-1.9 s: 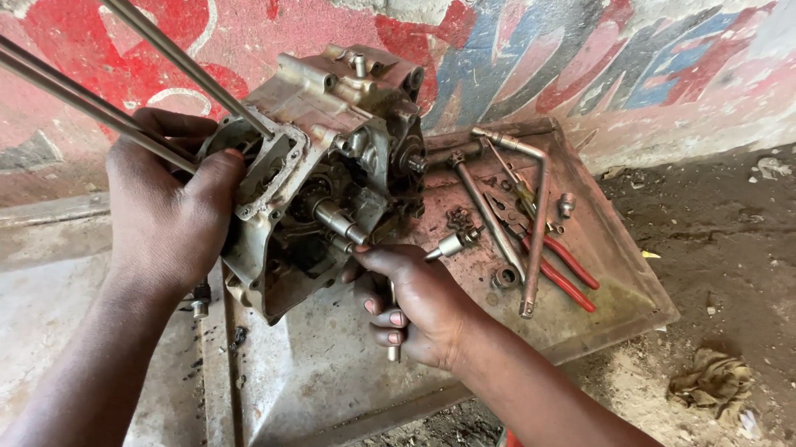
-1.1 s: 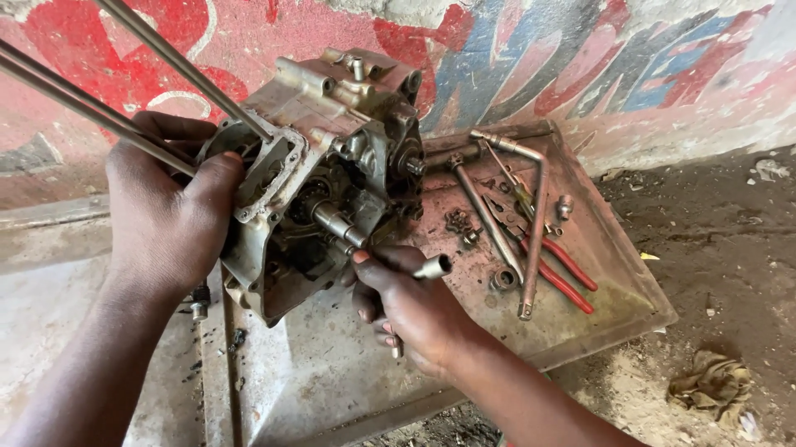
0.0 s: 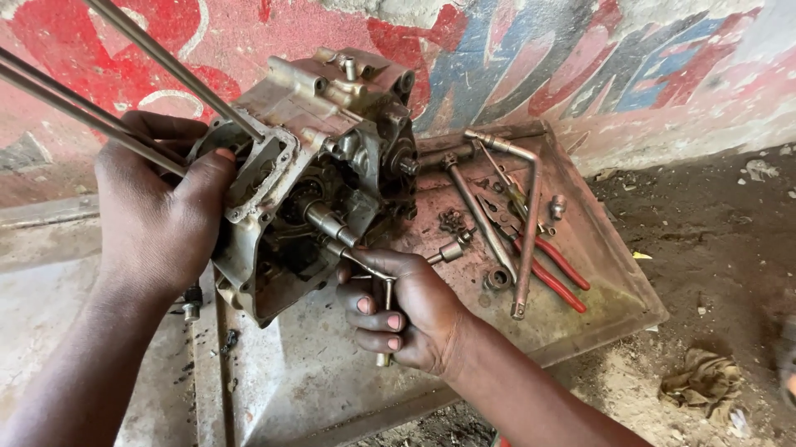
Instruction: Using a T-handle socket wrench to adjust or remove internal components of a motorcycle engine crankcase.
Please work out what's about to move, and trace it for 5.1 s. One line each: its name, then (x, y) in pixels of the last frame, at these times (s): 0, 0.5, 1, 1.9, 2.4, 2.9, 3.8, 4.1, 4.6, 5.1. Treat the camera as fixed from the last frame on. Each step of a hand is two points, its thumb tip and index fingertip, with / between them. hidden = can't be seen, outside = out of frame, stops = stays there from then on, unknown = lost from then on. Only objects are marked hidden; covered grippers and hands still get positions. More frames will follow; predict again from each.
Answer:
Y-shaped three-way socket wrench: (389, 279) (391, 279) (386, 282) (385, 277) (376, 285) (387, 276) (420, 257) (414, 270) (401, 268) (401, 268)
right hand: (355, 257)/(345, 276) (358, 257)/(348, 276) (351, 254)/(345, 276) (346, 270)/(336, 291) (338, 274)/(333, 290) (357, 273)/(344, 281) (440, 274)/(432, 212) (430, 302)/(406, 256) (488, 240)/(494, 227) (489, 242)/(479, 219)

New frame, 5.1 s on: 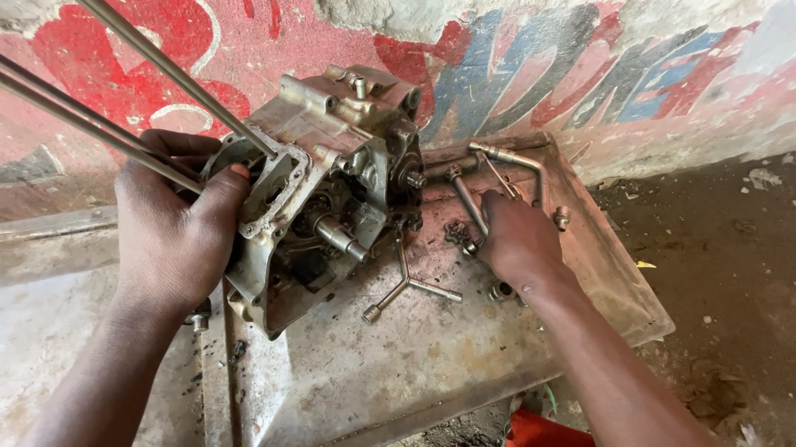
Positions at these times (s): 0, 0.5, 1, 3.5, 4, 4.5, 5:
Y-shaped three-way socket wrench: (407, 281) (407, 281) (407, 281) (407, 281) (407, 281) (408, 277) (451, 260)
small metal-handled hammer: (480, 221) (482, 208) (485, 163) hidden hidden hidden hidden
left hand: (231, 171)/(218, 157) (232, 170)/(217, 157) (233, 169)/(216, 158) outside/(13, 238) unknown
right hand: (494, 254)/(483, 231) (472, 224)/(486, 199) (487, 203)/(488, 181) (524, 162)/(501, 174) (492, 208)/(490, 205) (433, 298)/(423, 282) (442, 288)/(436, 260)

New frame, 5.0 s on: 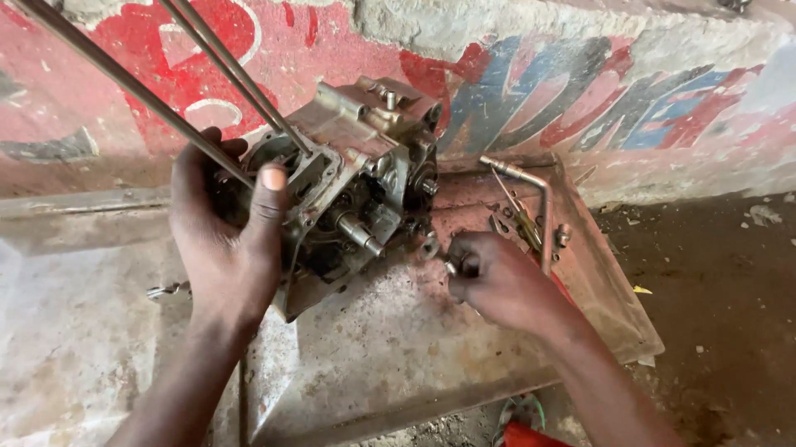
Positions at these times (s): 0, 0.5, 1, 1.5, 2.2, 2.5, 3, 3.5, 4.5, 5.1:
Y-shaped three-way socket wrench: (455, 266) (486, 222) (429, 266) (404, 279) (409, 272) (410, 271) (400, 282) (397, 295) stops
left hand: (267, 174)/(223, 139) (262, 172)/(237, 163) (262, 172)/(236, 161) (260, 173)/(234, 161) (259, 173)/(234, 163) (262, 172)/(237, 163) (262, 171)/(237, 163) (325, 281)/(272, 285) (377, 276)/(383, 300) (373, 281)/(386, 279)
right hand: (446, 291)/(441, 265) (481, 232)/(464, 213) (417, 272)/(438, 278) (392, 276)/(395, 301) (401, 284)/(404, 268) (411, 304)/(392, 301) (405, 317)/(402, 306) (418, 307)/(403, 313) (410, 295)/(390, 314) (433, 313)/(444, 354)

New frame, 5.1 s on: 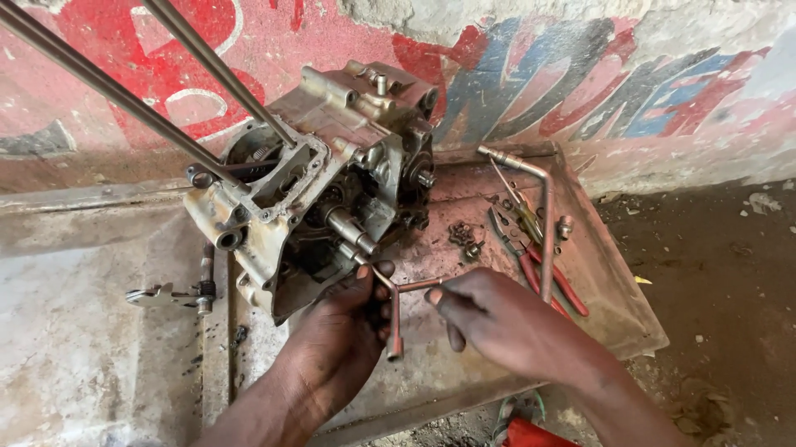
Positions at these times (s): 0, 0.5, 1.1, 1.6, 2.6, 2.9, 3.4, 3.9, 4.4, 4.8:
right hand: (432, 305)/(443, 347) (402, 292)/(395, 271) (401, 335)/(419, 327) (435, 273)/(442, 260) (412, 336)/(417, 346) (430, 272)/(437, 310) (423, 270)/(400, 292) (424, 326)/(414, 340) (389, 305)/(363, 266) (389, 353)/(369, 359)

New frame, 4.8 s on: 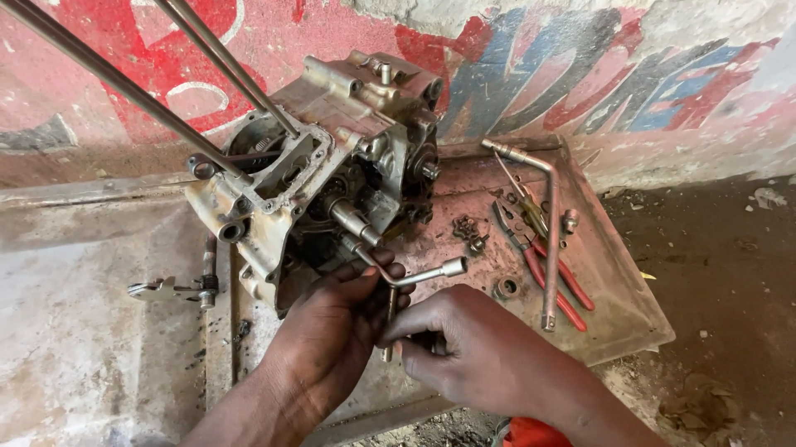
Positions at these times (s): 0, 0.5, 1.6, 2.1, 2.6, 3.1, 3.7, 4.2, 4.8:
left hand: (378, 274)/(388, 251) (374, 271)/(384, 257) (383, 266)/(395, 276) (373, 268)/(386, 265) (379, 268)/(381, 268) (374, 266)/(381, 262) (367, 267)/(384, 256) (365, 260)/(398, 246) (373, 267)/(397, 257)
right hand: (394, 349)/(374, 355) (383, 345)/(396, 356) (374, 368)/(377, 334) (426, 317)/(433, 307) (399, 308)/(395, 313) (384, 353)/(424, 347) (415, 288)/(403, 282) (387, 318)/(416, 355) (454, 318)/(461, 298)

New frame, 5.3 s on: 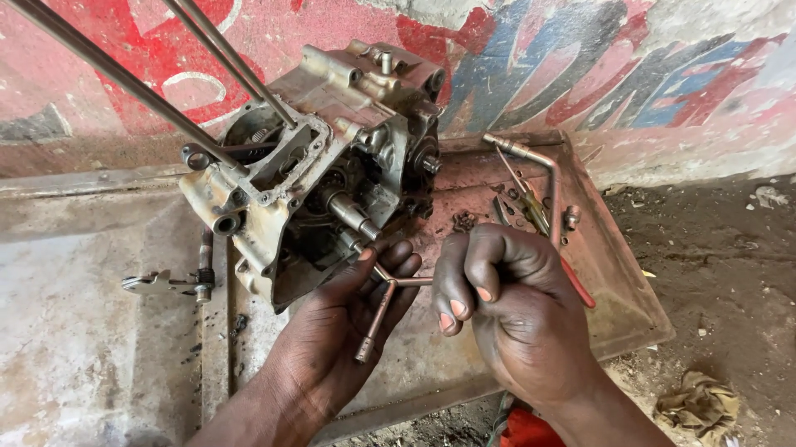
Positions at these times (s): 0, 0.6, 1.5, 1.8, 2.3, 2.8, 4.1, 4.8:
left hand: (370, 258)/(392, 249) (372, 268)/(395, 244) (401, 283)/(418, 287) (384, 273)/(396, 281) (370, 272)/(388, 263) (371, 268)/(380, 264) (367, 262)/(397, 270) (366, 261)/(376, 260)
right hand: (460, 306)/(492, 303) (448, 236)/(454, 258) (391, 290)/(393, 298) (368, 356)/(402, 352) (435, 313)/(435, 279) (407, 291)/(407, 274) (412, 297)/(412, 267) (381, 343)/(415, 342)

